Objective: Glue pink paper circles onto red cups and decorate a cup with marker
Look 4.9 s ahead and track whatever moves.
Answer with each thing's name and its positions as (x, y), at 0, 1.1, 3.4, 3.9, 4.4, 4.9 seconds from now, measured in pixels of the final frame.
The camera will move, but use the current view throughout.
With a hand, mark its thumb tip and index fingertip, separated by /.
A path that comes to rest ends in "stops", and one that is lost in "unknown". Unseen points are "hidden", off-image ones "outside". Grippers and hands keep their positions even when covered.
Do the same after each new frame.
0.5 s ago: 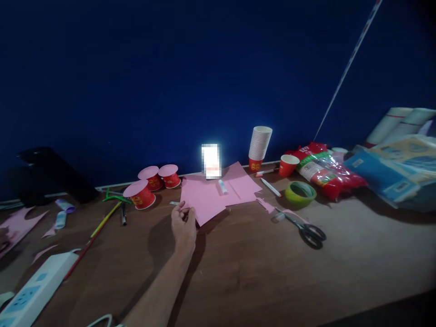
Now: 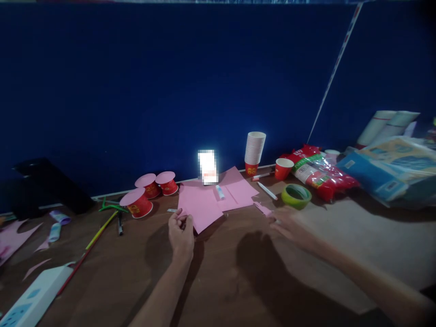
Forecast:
black-handled scissors: (298, 235) (298, 235) (298, 235) (298, 235) (298, 235) (290, 223)
yellow-green tape roll: (296, 196) (296, 196) (296, 196) (288, 196) (270, 217) (248, 243)
small pink paper sheet: (204, 211) (206, 212) (209, 214) (209, 215) (211, 218) (211, 217)
pink paper scrap: (263, 209) (258, 202) hidden hidden hidden hidden
left hand: (190, 214)/(181, 209) (192, 214)/(183, 209) (197, 216)/(189, 209) stops

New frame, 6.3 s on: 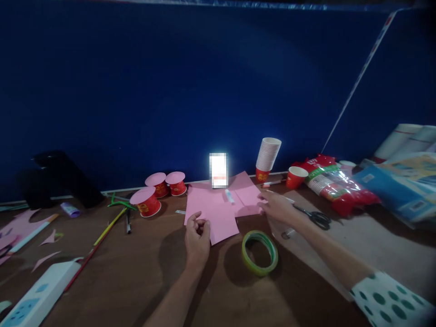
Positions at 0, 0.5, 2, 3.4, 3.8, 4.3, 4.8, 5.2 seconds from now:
black-handled scissors: (315, 217) hidden (315, 219) (309, 211) (262, 207) (256, 220) (254, 224) (250, 230)
yellow-green tape roll: (260, 253) (260, 253) (263, 201) stops
small pink paper sheet: (221, 223) (222, 222) (222, 224) (224, 221) (225, 225) (235, 230) (232, 229) (220, 222)
left hand: (208, 220)/(202, 213) (209, 220)/(203, 213) (209, 220)/(201, 212) (209, 218)/(201, 210) (213, 219)/(204, 210) (222, 225)/(214, 214) (228, 229)/(226, 230) (218, 221)/(216, 221)

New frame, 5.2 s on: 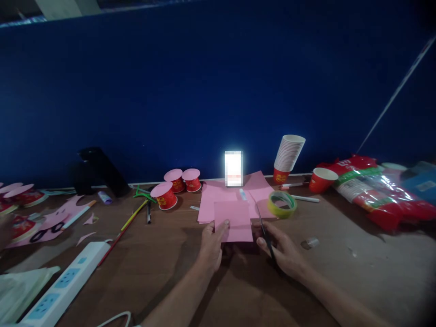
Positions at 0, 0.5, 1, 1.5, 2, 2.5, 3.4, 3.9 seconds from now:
right hand: (258, 239)/(254, 227) (253, 242)/(250, 236) (252, 243)/(252, 245) (251, 245)/(249, 242) (251, 244)/(251, 245) (252, 244)/(248, 240) stops

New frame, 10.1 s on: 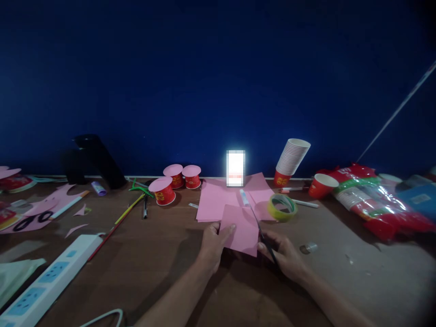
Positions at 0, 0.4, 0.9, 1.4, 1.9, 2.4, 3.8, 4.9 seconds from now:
black-handled scissors: (263, 238) (263, 237) (263, 237) (262, 236) (262, 237) (262, 237) (277, 228) (258, 236)
small pink paper sheet: (240, 230) (239, 230) (238, 229) (237, 229) (236, 229) (234, 227) (249, 230) (233, 222)
left hand: (235, 224)/(235, 223) (235, 224)/(236, 224) (234, 223)/(235, 223) (232, 222)/(233, 222) (232, 222)/(232, 222) (231, 220)/(230, 218) (250, 238)/(250, 232) (237, 224)/(236, 223)
right hand: (257, 245)/(250, 238) (257, 244)/(250, 240) (256, 245)/(251, 243) (256, 246)/(253, 246) (256, 246)/(254, 246) (257, 247)/(255, 248) (261, 232)/(263, 217) (251, 245)/(246, 235)

